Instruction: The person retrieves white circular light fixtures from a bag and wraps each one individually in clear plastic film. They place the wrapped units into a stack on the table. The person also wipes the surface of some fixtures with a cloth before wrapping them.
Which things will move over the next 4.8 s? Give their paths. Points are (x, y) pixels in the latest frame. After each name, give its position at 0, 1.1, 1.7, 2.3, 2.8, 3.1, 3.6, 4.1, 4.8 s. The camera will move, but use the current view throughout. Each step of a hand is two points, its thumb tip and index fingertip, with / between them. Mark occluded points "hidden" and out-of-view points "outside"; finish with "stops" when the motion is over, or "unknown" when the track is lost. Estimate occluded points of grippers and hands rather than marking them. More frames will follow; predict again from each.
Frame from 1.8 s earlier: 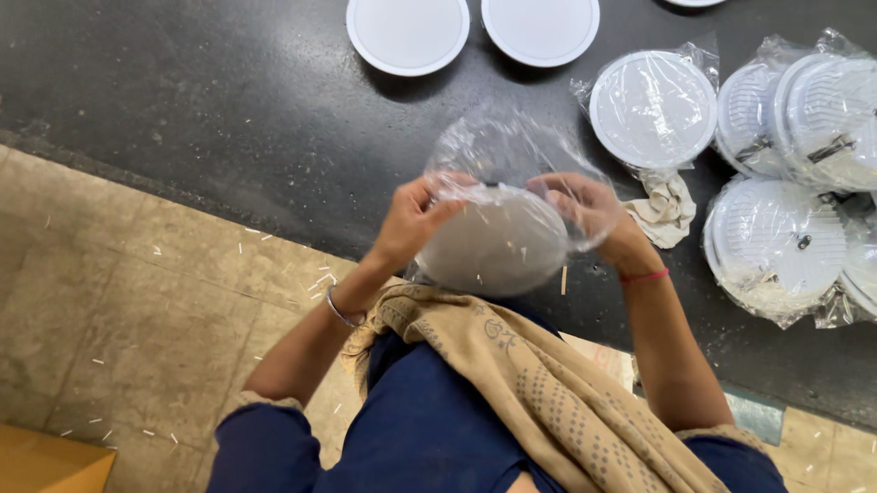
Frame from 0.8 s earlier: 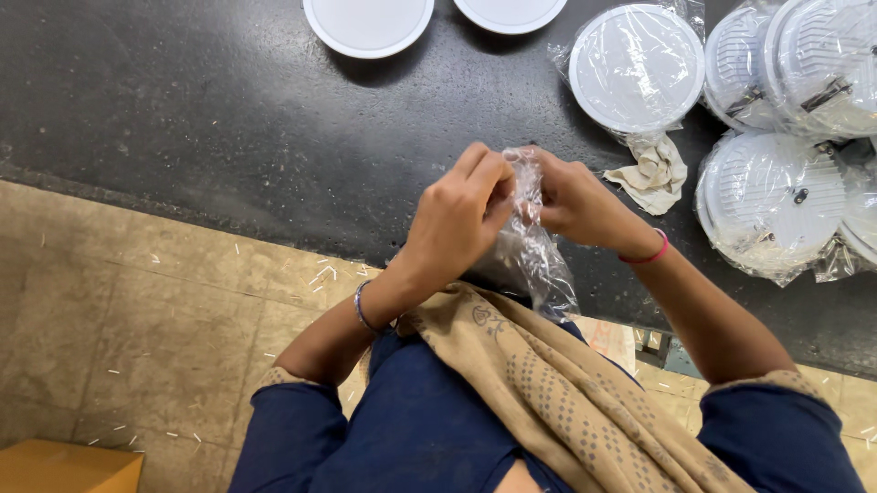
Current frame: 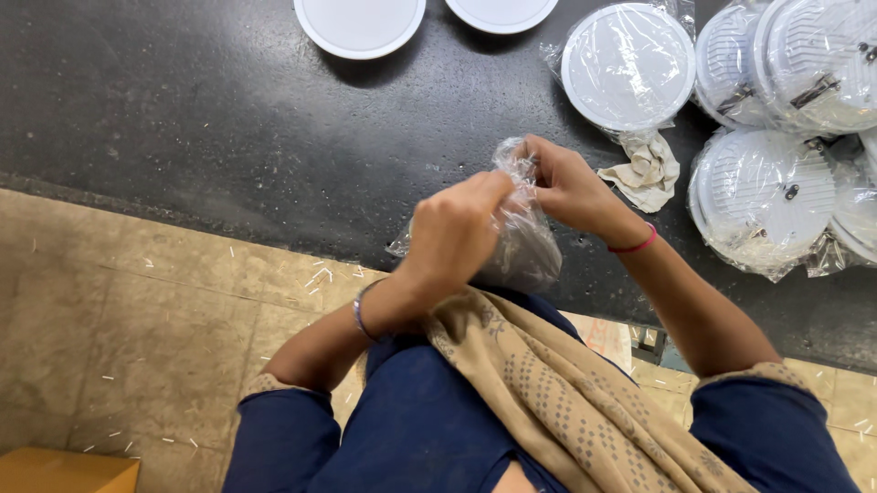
white round light fixture in clear plastic: (504, 249) (507, 246) (663, 42) (632, 68) stops
white sack with orange print: (603, 338) (603, 338) (603, 338) (603, 338) (588, 366) (603, 370) (670, 438) (730, 482) (664, 394)
left hand: (508, 197)/(508, 187) (487, 222)/(497, 211) (400, 157)/(388, 113) (520, 258)/(535, 231) (570, 376)/(580, 364) (587, 310)/(589, 277) (604, 403)/(640, 358) (633, 429)/(662, 369) (658, 348)/(650, 300)
right hand: (507, 193)/(508, 172) (521, 204)/(508, 194) (675, 80)/(682, 51) (617, 195)/(625, 170) (546, 395)/(555, 371) (557, 399)/(557, 391) (578, 387)/(568, 389) (548, 384)/(563, 383) (788, 452)/(787, 446)

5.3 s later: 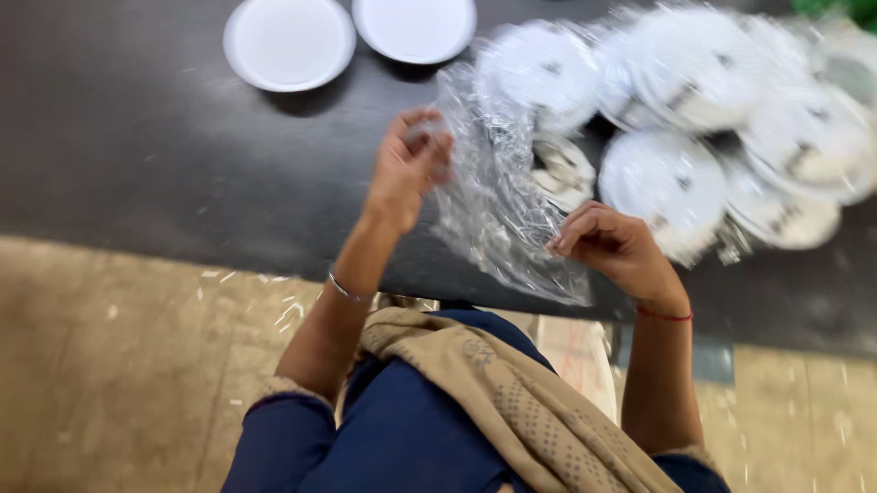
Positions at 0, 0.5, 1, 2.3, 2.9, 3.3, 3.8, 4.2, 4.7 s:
white round light fixture: (289, 41) (289, 41) (289, 41) (289, 41) (295, 44) (360, 61) (421, 181) (401, 179) (382, 167)
clear plastic bag: (500, 192) (378, 176) (402, 183) (245, 178) (181, 144) (190, 135) (293, 136) (289, 140) (371, 162)
left hand: (451, 141)/(443, 117) (393, 139)/(359, 55) (321, 146)/(320, 143) (316, 221)/(318, 188) (227, 172)/(234, 173) (259, 150)/(262, 131) (376, 161)/(392, 120) (399, 159)/(406, 109) (478, 211)/(494, 160)
right hand: (570, 254)/(569, 248) (428, 116)/(433, 110) (489, 136)/(500, 145) (354, 219)/(345, 183) (342, 56)/(318, 35) (407, 15)/(410, 35) (484, 167)/(471, 174) (460, 168)/(447, 167) (454, 172)/(440, 162)

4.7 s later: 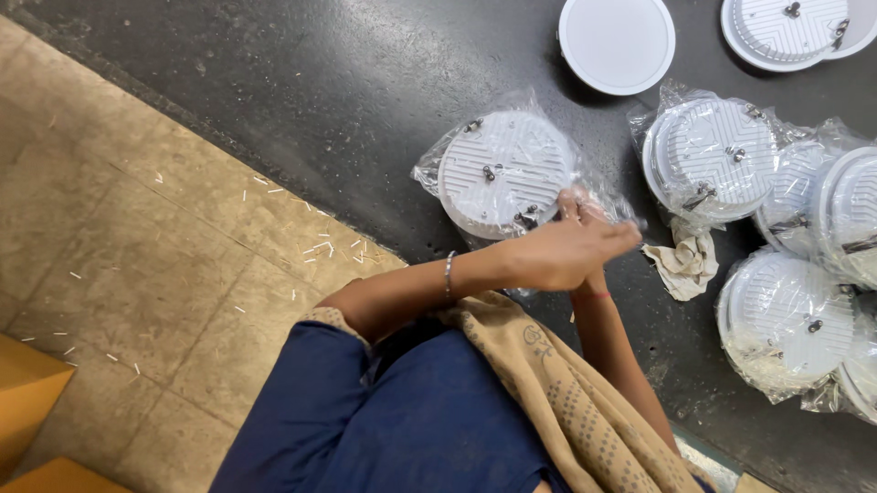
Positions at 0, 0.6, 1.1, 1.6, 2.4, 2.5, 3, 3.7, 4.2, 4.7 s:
white round light fixture: (507, 174) (498, 166) (522, 222) (524, 260) (547, 278) (555, 283) (544, 277) (544, 276) (544, 278) (559, 252)
clear plastic bag: (510, 171) (519, 193) (542, 175) (568, 247) (570, 264) (571, 267) (565, 268) (557, 268) (551, 272) (557, 249)
left hand: (598, 268)/(640, 227) (482, 205)/(522, 185) (494, 190)/(497, 165) (539, 212)/(531, 209) (547, 241)/(559, 225) (560, 262)/(566, 235) (562, 254)/(547, 215) (570, 224)/(596, 197) (533, 243)/(557, 235) (541, 195)/(546, 126)
right hand: (577, 210)/(565, 193) (555, 175)/(546, 173) (657, 197)/(645, 189) (568, 238)/(553, 209) (560, 230)/(567, 208) (564, 223)/(566, 206) (570, 219)/(558, 210) (569, 223)/(553, 196) (563, 225)/(559, 228) (597, 230)/(613, 223)

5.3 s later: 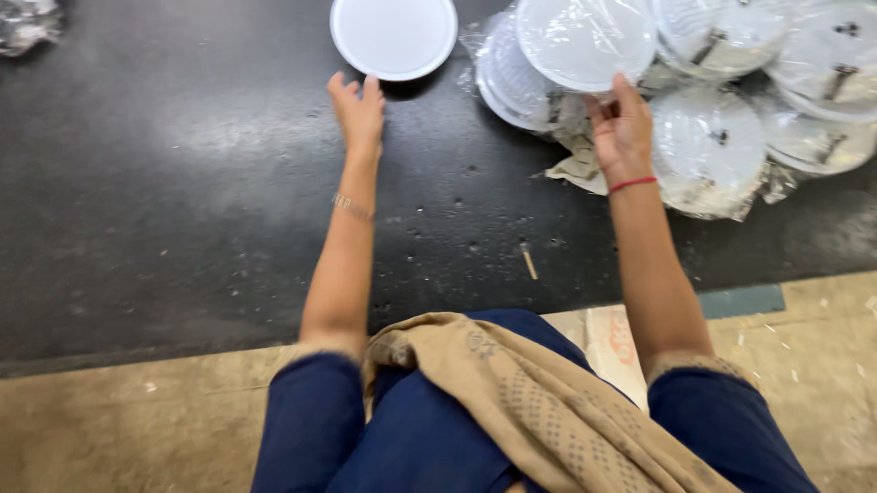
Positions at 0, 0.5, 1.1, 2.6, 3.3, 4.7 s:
white round light fixture: (585, 33) (579, 50) stops
white round light fixture: (393, 30) (396, 57) (343, 180) stops
clear plastic bag: (585, 33) (577, 55) stops
clear plastic bag: hidden hidden hidden hidden (775, 293) (389, 143)
white sack with orange print: (610, 349) (610, 349) (638, 358) (812, 427) (739, 399) hidden
left hand: (372, 58)/(338, 54) (348, 84)/(352, 85) (475, 222)/(474, 205) (714, 341)/(766, 336) (744, 250)/(728, 227) (469, 228)/(473, 222)
right hand: (622, 66)/(616, 63) (722, 193)/(712, 190) (575, 360)/(595, 333) (635, 362)/(634, 371) (793, 298)/(785, 283) (334, 181)/(324, 78)

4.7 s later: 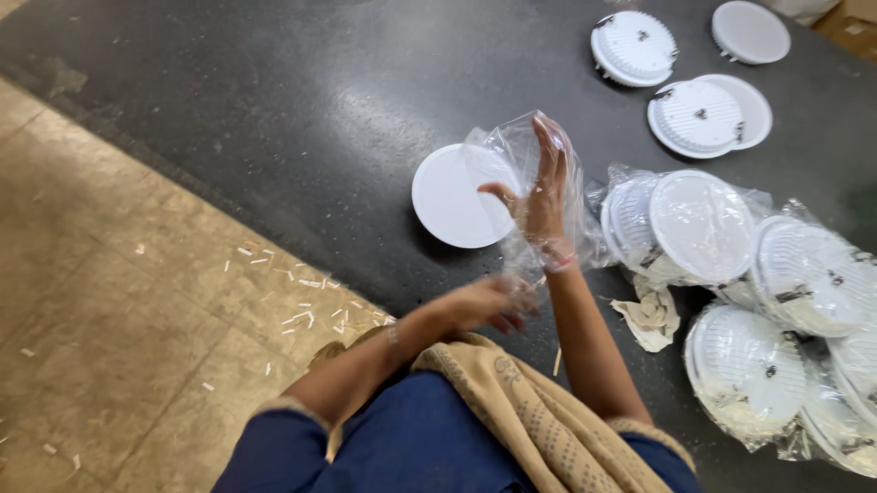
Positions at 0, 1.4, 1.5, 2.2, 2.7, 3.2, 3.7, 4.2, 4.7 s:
white round light fixture: (465, 194) (469, 194) (468, 193) (539, 262) (507, 271) (483, 251) (483, 245) (499, 297) (513, 324)
clear plastic bag: (537, 192) (352, 201) (352, 201) (393, 196) (443, 212) (488, 247) (507, 259) (534, 252) (558, 293)
left hand: (526, 298)/(531, 298) (296, 187)/(283, 147) (370, 215)/(342, 165) (468, 215)/(466, 175) (538, 285)/(547, 245) (545, 360)/(565, 315) (482, 282)/(516, 268) (485, 269)/(493, 247) (528, 291)/(532, 283)
right hand: (476, 190)/(534, 123) (511, 245)/(491, 211) (513, 236)/(494, 206) (605, 276)/(592, 282) (571, 284)/(555, 278) (535, 257)/(527, 266) (537, 252)/(530, 249) (560, 333)/(598, 257) (654, 229)/(647, 216)

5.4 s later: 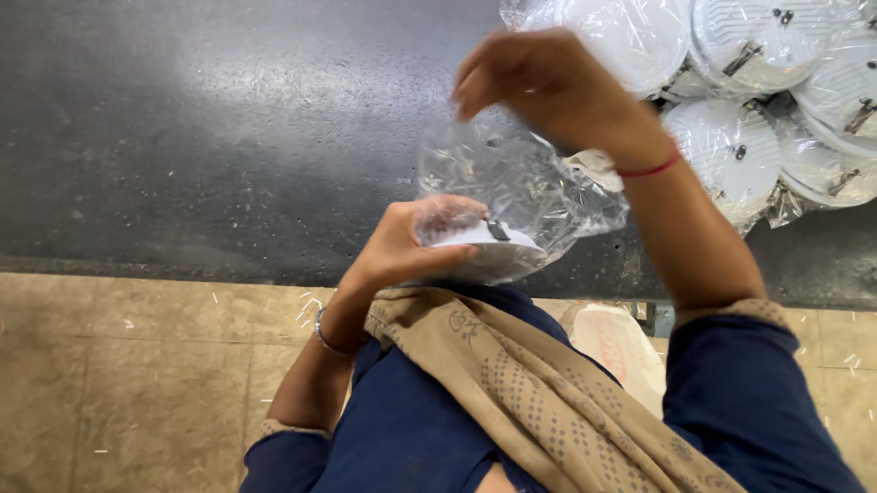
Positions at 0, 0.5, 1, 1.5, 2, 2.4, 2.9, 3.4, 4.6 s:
white round light fixture: (480, 252) (460, 247) (455, 244) (462, 249) (452, 250) (472, 248) (459, 248) (451, 250) (483, 221)
clear plastic bag: (510, 199) (466, 182) (458, 197) (465, 213) (465, 216) (485, 222) (483, 224) (461, 234) (484, 218)
left hand: (470, 253)/(480, 213) (446, 236)/(450, 198) (445, 221)/(447, 189) (444, 201)/(439, 193) (442, 193)/(425, 180) (467, 226)/(449, 191) (482, 203)/(467, 187) (449, 197)/(467, 181) (431, 172)/(435, 137)
right hand: (498, 110)/(477, 98) (593, 106)/(596, 77) (498, 203)/(474, 190) (484, 228)/(458, 195) (472, 213)/(445, 174) (473, 199)/(461, 163) (466, 192)/(458, 163) (473, 191)/(460, 175) (506, 198)/(514, 169)

